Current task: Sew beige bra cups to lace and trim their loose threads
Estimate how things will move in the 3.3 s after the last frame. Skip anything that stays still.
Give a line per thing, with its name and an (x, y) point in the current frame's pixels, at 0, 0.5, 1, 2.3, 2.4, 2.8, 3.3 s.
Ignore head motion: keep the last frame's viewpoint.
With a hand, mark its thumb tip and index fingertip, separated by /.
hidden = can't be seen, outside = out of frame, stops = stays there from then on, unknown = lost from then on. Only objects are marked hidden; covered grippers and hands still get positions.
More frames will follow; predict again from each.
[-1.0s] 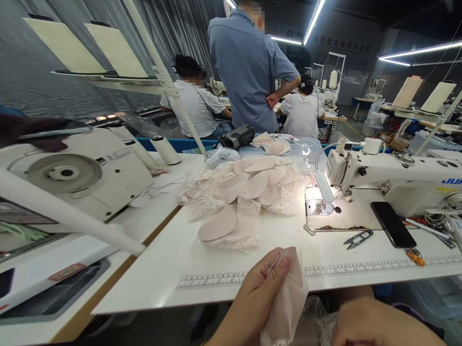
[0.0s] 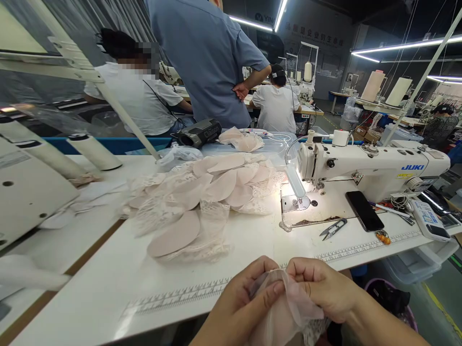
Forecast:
beige bra cup with lace: (280, 309) (284, 314) (260, 314) (283, 261) (282, 269) (280, 279) (286, 272)
left hand: (287, 277)/(276, 295) (290, 282)/(278, 297) (275, 274)/(262, 294) unknown
right hand: (289, 286)/(294, 285) (286, 279)/(284, 282) (330, 240)/(332, 248) (295, 279)/(298, 270) (289, 296)/(295, 290) (294, 273)/(295, 251) (299, 264)/(302, 241)

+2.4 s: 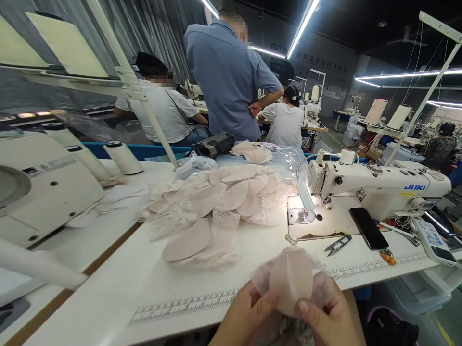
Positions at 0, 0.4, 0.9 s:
beige bra cup with lace: (291, 281) (288, 291) (294, 285)
left hand: (285, 281)/(296, 287) (285, 256)/(285, 261) (284, 258)/(291, 258)
right hand: (297, 310)/(301, 305) (302, 286)/(302, 264) (307, 277)/(309, 254)

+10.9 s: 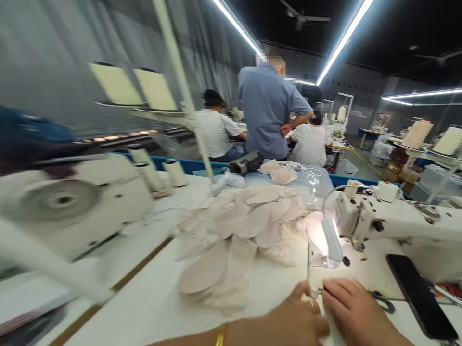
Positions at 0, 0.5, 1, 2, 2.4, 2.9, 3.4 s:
beige bra cup with lace: (211, 272) (223, 294) (274, 342) (304, 325) (307, 317) (298, 340) outside
left hand: outside/(310, 345) (181, 307)/(210, 295) (254, 299)/(270, 324) (305, 324)/(299, 303) (306, 308)/(300, 299) (308, 298)/(305, 302) outside

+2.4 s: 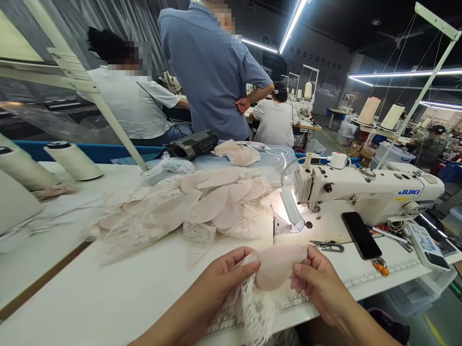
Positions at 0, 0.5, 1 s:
beige bra cup with lace: (270, 277) (260, 295) (273, 311)
left hand: (266, 269)/(262, 265) (268, 261)/(266, 266) (286, 299)/(278, 307)
right hand: (291, 263)/(289, 260) (283, 281)/(280, 257) (279, 291)/(279, 301)

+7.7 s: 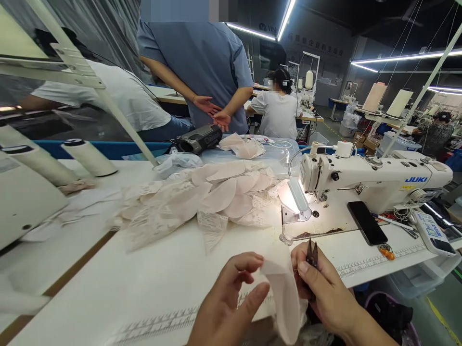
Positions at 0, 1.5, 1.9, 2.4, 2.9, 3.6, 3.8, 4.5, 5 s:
beige bra cup with lace: (285, 296) (263, 320) (263, 302) (269, 312) (268, 315) (269, 317) (282, 295) (272, 306) (276, 306)
metal thread snips: (312, 258) (314, 304) (307, 289) (301, 274) (306, 276) hidden hidden (310, 287) (310, 270)
right hand: (297, 263)/(296, 271) (305, 328)/(308, 327) (297, 329)/(306, 336) (288, 285)/(292, 290) (294, 284)/(294, 287) (309, 277)/(310, 254) (292, 284)/(295, 265) (288, 283)/(285, 296) (304, 280)/(298, 250)

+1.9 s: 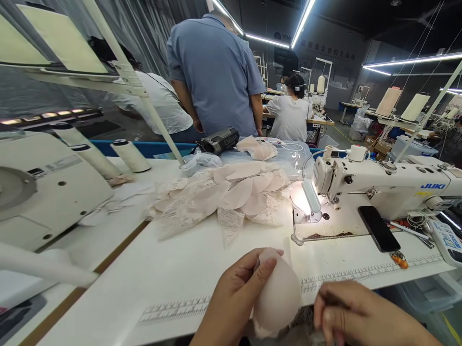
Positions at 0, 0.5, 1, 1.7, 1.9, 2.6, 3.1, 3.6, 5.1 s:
beige bra cup with lace: (276, 296) (281, 307) (280, 308) (281, 311) (294, 291) (284, 301) (288, 302) (281, 313) (279, 316)
metal thread snips: (318, 287) (312, 273) (316, 275) hidden hidden (321, 286) (321, 269) (300, 284) (294, 285)
left hand: (275, 253)/(278, 255) (292, 277)/(288, 277) (295, 282)/(290, 286) (293, 281)/(289, 288) (287, 281)/(295, 278) (293, 294)/(276, 282) (288, 280)/(282, 292) (290, 283)/(288, 290) (286, 285)/(284, 297)
right hand: (308, 326)/(316, 334) (299, 283)/(303, 287) (305, 282)/(305, 284) (320, 276)/(320, 254) (304, 281)/(305, 264) (300, 280)/(296, 293) (315, 279)/(309, 249) (307, 291)/(297, 278) (301, 290)/(291, 283)

